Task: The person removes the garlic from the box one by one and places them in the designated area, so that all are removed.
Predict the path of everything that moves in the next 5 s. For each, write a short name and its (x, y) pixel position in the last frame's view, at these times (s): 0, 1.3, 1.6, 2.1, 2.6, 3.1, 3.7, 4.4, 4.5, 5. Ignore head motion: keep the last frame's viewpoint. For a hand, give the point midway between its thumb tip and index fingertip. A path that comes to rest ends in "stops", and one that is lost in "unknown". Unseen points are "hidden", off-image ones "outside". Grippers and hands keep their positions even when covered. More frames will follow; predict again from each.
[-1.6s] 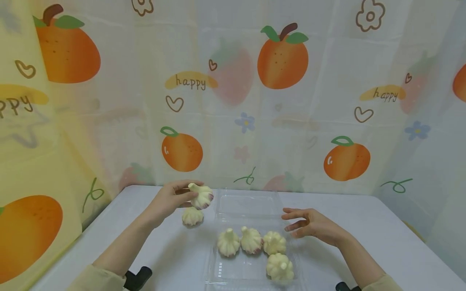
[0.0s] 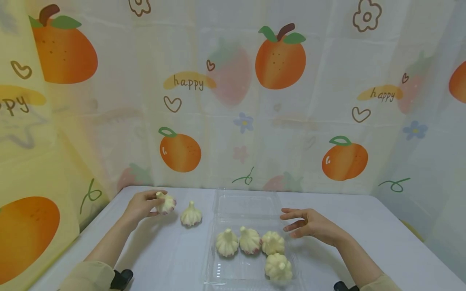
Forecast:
white garlic bulb: (166, 203) (166, 214) stops
left hand: (162, 196) (163, 207) (163, 207) (164, 208) (164, 204) (160, 194) (183, 183) (217, 196) (222, 200) (255, 222)

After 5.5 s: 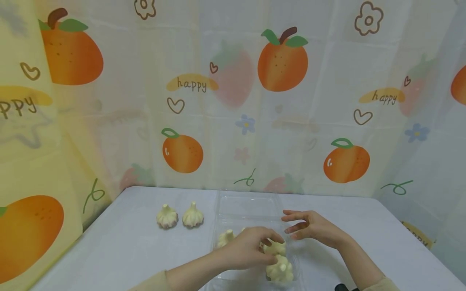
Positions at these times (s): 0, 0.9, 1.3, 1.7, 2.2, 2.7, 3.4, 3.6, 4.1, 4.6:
white garlic bulb: (280, 271) (280, 271) (282, 271) (282, 272) (281, 270) (274, 260) (256, 232) (245, 221) (216, 197) (189, 183)
left hand: (276, 250) (279, 267) (278, 271) (281, 272) (280, 269) (273, 259) (253, 228) (242, 218) (212, 194) (184, 179)

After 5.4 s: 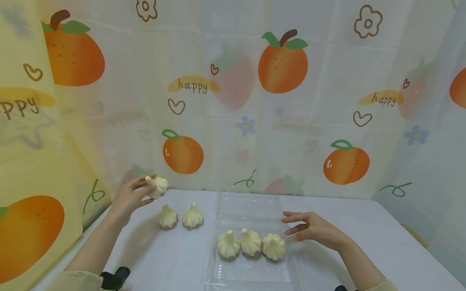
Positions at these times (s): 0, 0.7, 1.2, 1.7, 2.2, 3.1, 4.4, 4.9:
white garlic bulb: (157, 186) (148, 191) (145, 199) (143, 208) (143, 213) (144, 215) stops
left hand: (153, 180) (145, 185) (141, 193) (138, 200) (139, 205) (143, 206) (144, 189) (166, 182)

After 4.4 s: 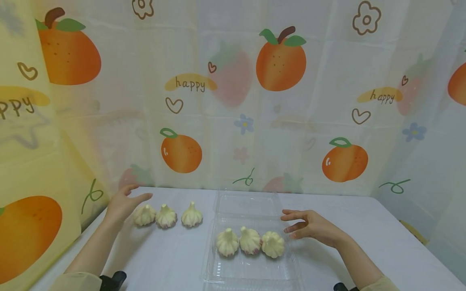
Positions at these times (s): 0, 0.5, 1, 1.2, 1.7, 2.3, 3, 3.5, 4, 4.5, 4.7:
left hand: (142, 189) (165, 182) (199, 192) (208, 196) (224, 210) (230, 227) (229, 237) (226, 237) (227, 235) (229, 232) (228, 230)

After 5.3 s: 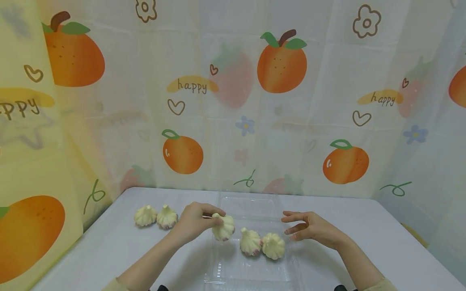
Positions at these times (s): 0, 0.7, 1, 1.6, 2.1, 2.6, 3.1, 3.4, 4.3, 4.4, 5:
white garlic bulb: (223, 227) (197, 211) (190, 216) (186, 226) (187, 234) (187, 239) stops
left hand: (220, 218) (195, 203) (188, 207) (185, 217) (187, 226) (187, 229) (188, 231) (189, 230) (191, 224) (191, 222) (206, 210)

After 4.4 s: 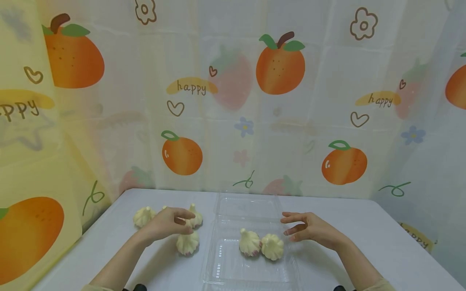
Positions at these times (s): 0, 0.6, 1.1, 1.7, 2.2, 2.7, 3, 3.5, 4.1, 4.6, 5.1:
white garlic bulb: (250, 242) (250, 242) (250, 242) (250, 242) (252, 238) (251, 240) (251, 240) (251, 238) (232, 212) (195, 195) (165, 211)
left hand: (191, 223) (205, 211) (223, 214) (245, 224) (248, 230) (250, 233) (249, 232) (250, 229) (228, 204) (192, 189) (160, 203)

